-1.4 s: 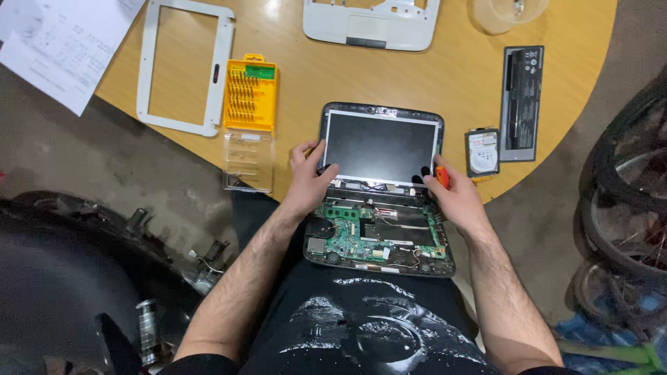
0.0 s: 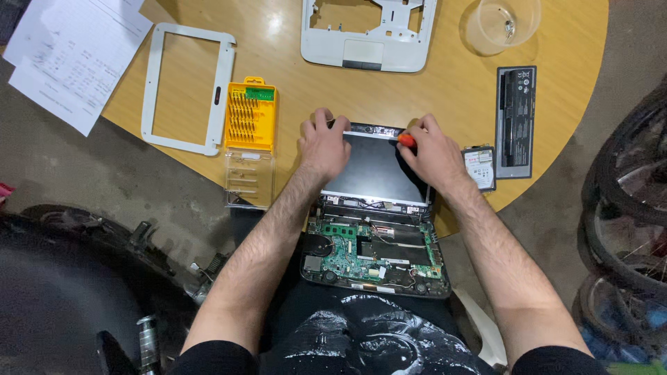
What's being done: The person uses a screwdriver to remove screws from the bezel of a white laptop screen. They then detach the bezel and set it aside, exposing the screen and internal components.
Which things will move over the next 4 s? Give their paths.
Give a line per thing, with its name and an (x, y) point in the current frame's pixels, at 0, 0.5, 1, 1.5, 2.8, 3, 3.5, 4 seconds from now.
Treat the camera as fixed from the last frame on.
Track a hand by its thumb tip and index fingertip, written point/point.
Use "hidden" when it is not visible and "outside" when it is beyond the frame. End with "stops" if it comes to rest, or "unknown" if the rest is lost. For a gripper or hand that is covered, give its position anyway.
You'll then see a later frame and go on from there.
opened laptop chassis: (375, 214) (377, 214) (376, 213) (376, 211) (362, 178) stops
LCD screen panel: (375, 169) (378, 171) (378, 168) (375, 167) (360, 140) (362, 146) (361, 198) (361, 209)
orange-handled screwdriver: (407, 141) (402, 131) (417, 128) (435, 143) (428, 126) (434, 133) (438, 228) (444, 209)
left hand: (345, 144)/(346, 132) (347, 136)/(344, 134) (344, 132)/(337, 133) (336, 136)/(322, 137) (298, 146)/(300, 132) (304, 150)/(299, 141) (296, 202)/(307, 193) (309, 220)/(300, 197)
right hand: (400, 147)/(402, 138) (393, 140)/(404, 135) (405, 139)/(415, 136) (420, 160)/(430, 141) (415, 145)/(424, 110) (419, 146)/(428, 119) (426, 217)/(425, 212) (437, 219)/(429, 202)

